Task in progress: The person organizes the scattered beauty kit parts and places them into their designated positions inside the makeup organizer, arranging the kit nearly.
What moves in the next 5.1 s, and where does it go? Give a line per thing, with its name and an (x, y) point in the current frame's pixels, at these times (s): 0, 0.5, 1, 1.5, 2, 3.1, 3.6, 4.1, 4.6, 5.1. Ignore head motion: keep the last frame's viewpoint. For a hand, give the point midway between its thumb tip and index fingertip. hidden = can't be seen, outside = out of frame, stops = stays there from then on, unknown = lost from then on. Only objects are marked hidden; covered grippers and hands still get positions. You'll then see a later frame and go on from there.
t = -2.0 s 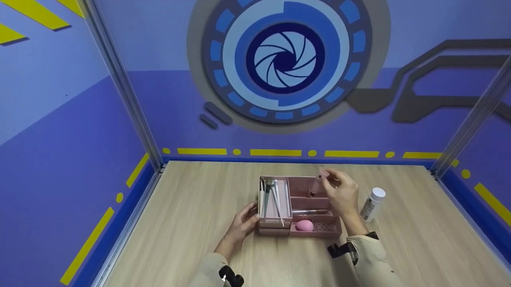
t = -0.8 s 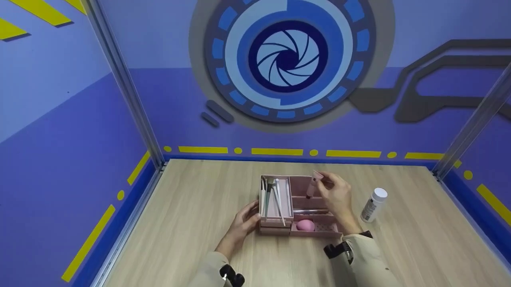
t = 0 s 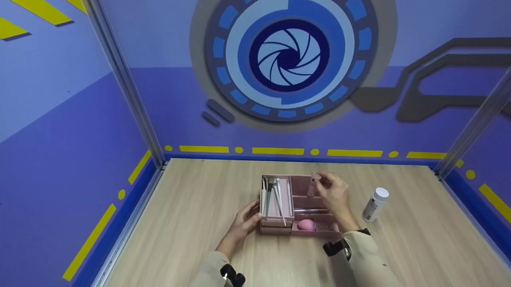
right hand: (319, 180) (317, 182) (315, 185) (315, 186) (316, 187) (328, 184) (337, 181) (345, 180) (353, 179) (361, 179)

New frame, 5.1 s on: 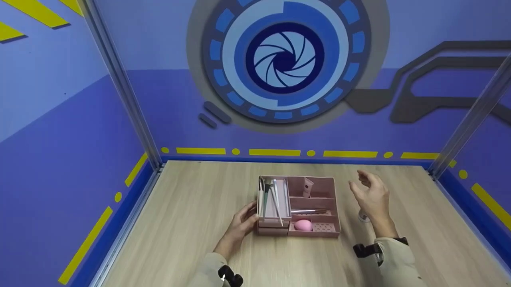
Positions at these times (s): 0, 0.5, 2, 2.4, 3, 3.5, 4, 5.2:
white-capped bottle: (364, 214) (364, 214) (370, 203) (370, 204) (372, 206) (368, 205) (364, 199) (347, 182)
right hand: (356, 179) (366, 181) (375, 190) (376, 194) (375, 199) (371, 196) (368, 190) (349, 175)

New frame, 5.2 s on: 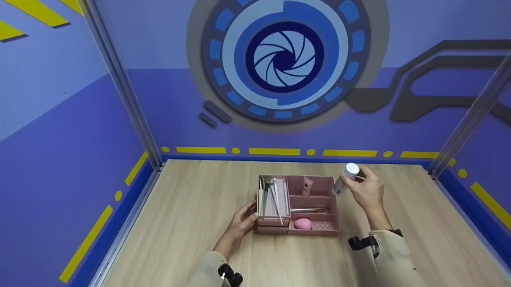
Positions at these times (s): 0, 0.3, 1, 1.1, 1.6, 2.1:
white-capped bottle: (345, 179) (339, 177) (332, 179) (332, 179) (329, 183) (327, 185)
right hand: (349, 174) (343, 171) (336, 174) (335, 174) (332, 179) (329, 180)

